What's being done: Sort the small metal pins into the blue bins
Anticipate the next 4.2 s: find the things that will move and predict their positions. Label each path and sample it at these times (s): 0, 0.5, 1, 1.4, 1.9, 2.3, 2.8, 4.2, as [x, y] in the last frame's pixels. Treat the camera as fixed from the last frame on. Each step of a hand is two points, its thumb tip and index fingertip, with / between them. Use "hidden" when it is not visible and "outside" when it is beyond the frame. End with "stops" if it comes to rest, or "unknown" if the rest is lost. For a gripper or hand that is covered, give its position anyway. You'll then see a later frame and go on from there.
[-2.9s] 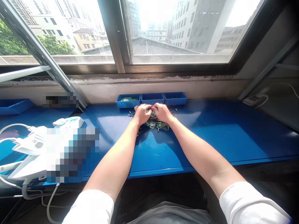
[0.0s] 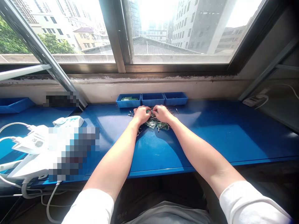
small metal pin: [152, 111] [153, 106] [153, 106] [153, 106] [167, 95] hidden hidden hidden
right hand: [154, 112]/[153, 112] [154, 106]/[153, 106] [154, 106]/[155, 107] [156, 105]/[155, 105] [163, 107]/[166, 97] [162, 107]/[166, 97] [151, 115]/[152, 113] [154, 112]/[156, 111]

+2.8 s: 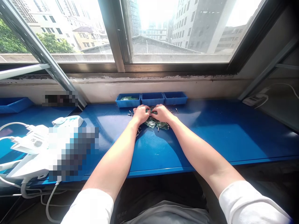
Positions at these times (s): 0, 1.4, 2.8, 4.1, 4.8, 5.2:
left hand: [150, 110]/[151, 110] [150, 110]/[151, 110] [151, 105]/[151, 104] [149, 109]/[151, 109] stops
right hand: [151, 114]/[151, 113] [154, 112]/[156, 111] [156, 101]/[155, 105] [158, 107]/[159, 102] [155, 111]/[154, 111] [154, 113]/[153, 113]

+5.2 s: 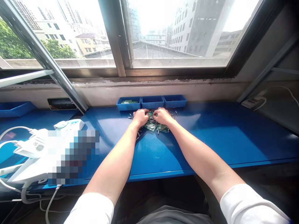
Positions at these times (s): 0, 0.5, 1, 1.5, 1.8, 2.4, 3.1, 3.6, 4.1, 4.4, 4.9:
small metal pin: hidden hidden [154, 110] [154, 109] [154, 109] [157, 101] hidden hidden hidden hidden hidden
small metal pin: hidden hidden hidden hidden hidden hidden hidden [157, 115] [155, 111] stops
left hand: [148, 113]/[150, 112] [149, 113]/[150, 112] [154, 114]/[157, 111] [153, 112]/[153, 111] [152, 111]/[153, 110] [149, 108]/[148, 107] [148, 112]/[149, 111] [148, 112]/[149, 111] [155, 113]/[155, 112] [157, 114]/[156, 111] [153, 111]/[154, 112]
right hand: [154, 116]/[153, 117] [155, 112]/[154, 114] [153, 110]/[154, 105] [155, 104]/[154, 107] [162, 100]/[154, 109] [157, 105]/[157, 101] [159, 112]/[157, 112] [157, 115]/[156, 117] [156, 107]/[156, 109] [153, 110]/[155, 108] [154, 109]/[155, 112]

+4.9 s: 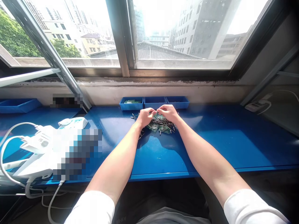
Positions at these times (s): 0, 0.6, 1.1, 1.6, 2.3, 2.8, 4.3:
small metal pin: [156, 111] [162, 106] hidden hidden hidden hidden hidden
small metal pin: hidden hidden hidden [166, 111] [164, 105] [157, 109] hidden
left hand: [156, 112]/[157, 113] [152, 107]/[153, 111] [150, 109]/[150, 108] [150, 111]/[151, 111] [153, 110]/[153, 110] [156, 112]/[157, 111] [151, 111]/[151, 110]
right hand: [157, 110]/[158, 112] [163, 106]/[162, 106] [172, 106]/[173, 100] [167, 112]/[167, 113] [164, 106]/[164, 108] [160, 104]/[161, 107] [166, 112]/[169, 101]

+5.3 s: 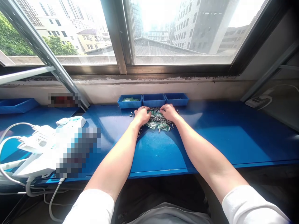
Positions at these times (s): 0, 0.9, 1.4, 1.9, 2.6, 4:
small metal pin: [160, 110] [154, 108] [155, 105] [172, 95] hidden hidden
right hand: [161, 110]/[159, 111] [156, 108]/[157, 112] [159, 105]/[158, 104] [168, 106]/[172, 95] [156, 113]/[157, 112] [156, 110]/[155, 107]

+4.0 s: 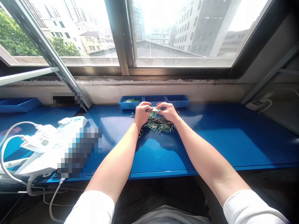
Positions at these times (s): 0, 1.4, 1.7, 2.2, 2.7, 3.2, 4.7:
small green circuit board: [155, 110] [131, 101] stops
left hand: [153, 109]/[154, 110] [145, 106]/[135, 97] [143, 106]/[134, 99] [144, 108]/[144, 106] [151, 113]/[149, 111] [147, 105]/[145, 105] [158, 126]/[150, 108]
right hand: [158, 111]/[156, 109] [156, 110]/[156, 107] [157, 110]/[156, 107] [158, 112]/[156, 111] [161, 113]/[160, 112] [170, 100]/[170, 102] [157, 119]/[158, 106]

